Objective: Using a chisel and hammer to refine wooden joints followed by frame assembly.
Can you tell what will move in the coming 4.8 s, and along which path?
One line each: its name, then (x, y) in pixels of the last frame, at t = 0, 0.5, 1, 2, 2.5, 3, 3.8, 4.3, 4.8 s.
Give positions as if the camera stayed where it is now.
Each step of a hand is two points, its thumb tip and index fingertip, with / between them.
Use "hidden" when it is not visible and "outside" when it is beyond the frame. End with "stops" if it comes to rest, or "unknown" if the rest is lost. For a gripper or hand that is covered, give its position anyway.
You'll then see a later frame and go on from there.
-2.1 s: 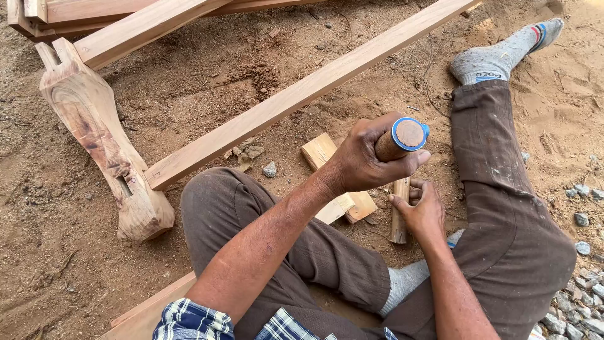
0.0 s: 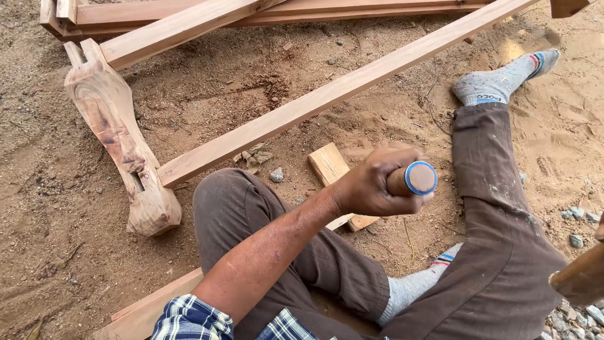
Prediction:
wood-handled chisel with blue ring: (400, 182) (374, 144) (386, 162) (418, 177) (400, 162) (374, 141) (420, 168) (419, 172) (410, 155)
blue-headed hammer with wooden handle: hidden hidden (517, 159) hidden hidden outside outside hidden hidden
left hand: (422, 191)/(416, 179) (409, 152)/(401, 148) (416, 172)/(409, 163) (439, 187)/(433, 173) (428, 172)/(417, 166) (410, 143)/(402, 141) (447, 183)/(438, 172) (442, 185)/(433, 172) (437, 163)/(428, 156)

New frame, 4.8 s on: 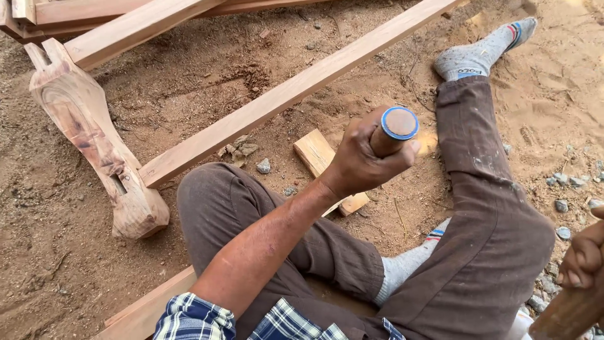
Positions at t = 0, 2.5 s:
wood-handled chisel with blue ring: (383, 142) (393, 162)
left hand: (410, 148)/(401, 142) (415, 174)/(406, 159)

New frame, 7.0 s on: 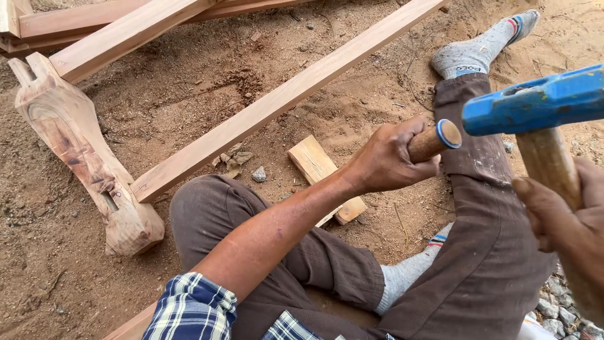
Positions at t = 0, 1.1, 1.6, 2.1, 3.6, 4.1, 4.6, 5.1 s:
wood-handled chisel with blue ring: (420, 147) (426, 154) (420, 135) (407, 136) (417, 139) (425, 144) (320, 157) (288, 181)
blue-headed hammer with wooden handle: (545, 156) hidden hidden (581, 163) (552, 154) (589, 165) (528, 245) (514, 243)
left hand: (431, 156)/(425, 145) (433, 154)/(420, 142) (436, 149)/(423, 137) (426, 146)/(420, 130) (432, 154)/(420, 140) (439, 158)/(425, 144) (368, 181)/(361, 159) (333, 205)/(327, 172)

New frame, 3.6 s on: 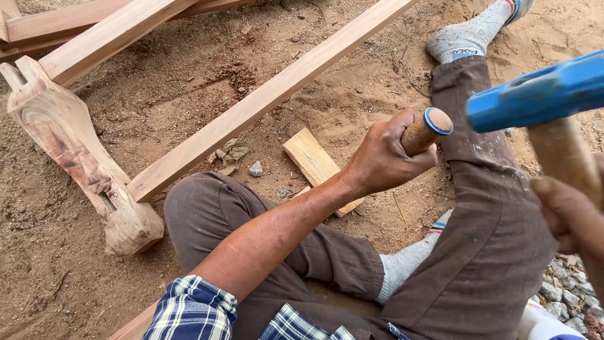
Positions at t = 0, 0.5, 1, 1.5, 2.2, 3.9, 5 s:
wood-handled chisel with blue ring: (415, 137) (424, 143) (317, 159) (286, 183) (374, 81) (414, 99) (414, 115)
blue-headed hammer with wooden handle: (560, 146) (600, 158) (537, 241) (522, 238) (521, 238) (546, 84) outside
left hand: (431, 152)/(418, 138) (439, 156)/(424, 142) (367, 181)/(360, 159) (333, 206)/(326, 173) (416, 98)/(384, 86) (444, 112)/(421, 103) (450, 129)/(422, 115)
right hand: (540, 187)/(550, 216) (536, 194)/(544, 205) (524, 271)/(517, 274) (512, 263)/(499, 271) (512, 262)/(502, 270) (531, 122)/(541, 147) (572, 143)/(596, 151)

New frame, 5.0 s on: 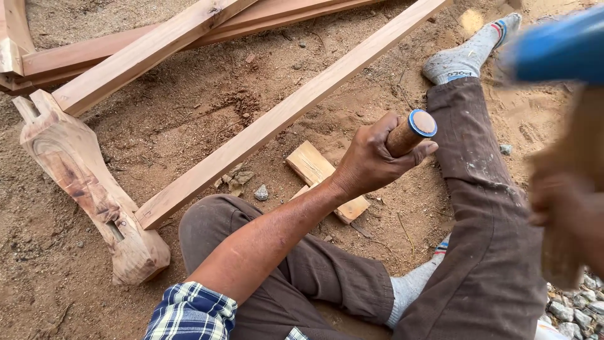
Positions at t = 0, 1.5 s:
wood-handled chisel with blue ring: (399, 141) (357, 125)
blue-headed hammer with wooden handle: (580, 132) (532, 257)
left hand: (433, 154)/(407, 141) (387, 126)/(373, 121)
right hand: (544, 165)/(567, 172) (511, 279)/(513, 287)

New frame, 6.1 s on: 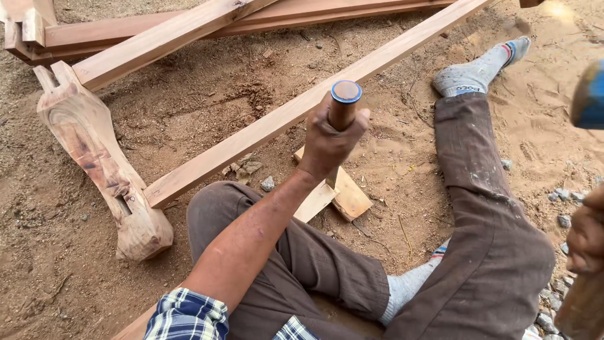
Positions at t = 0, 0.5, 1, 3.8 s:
wood-handled chisel with blue ring: (339, 126) (375, 147) (376, 158) (410, 115)
left hand: (368, 119)/(358, 121) (397, 148)/(380, 141) (401, 164)/(382, 148) (421, 124)/(408, 116)

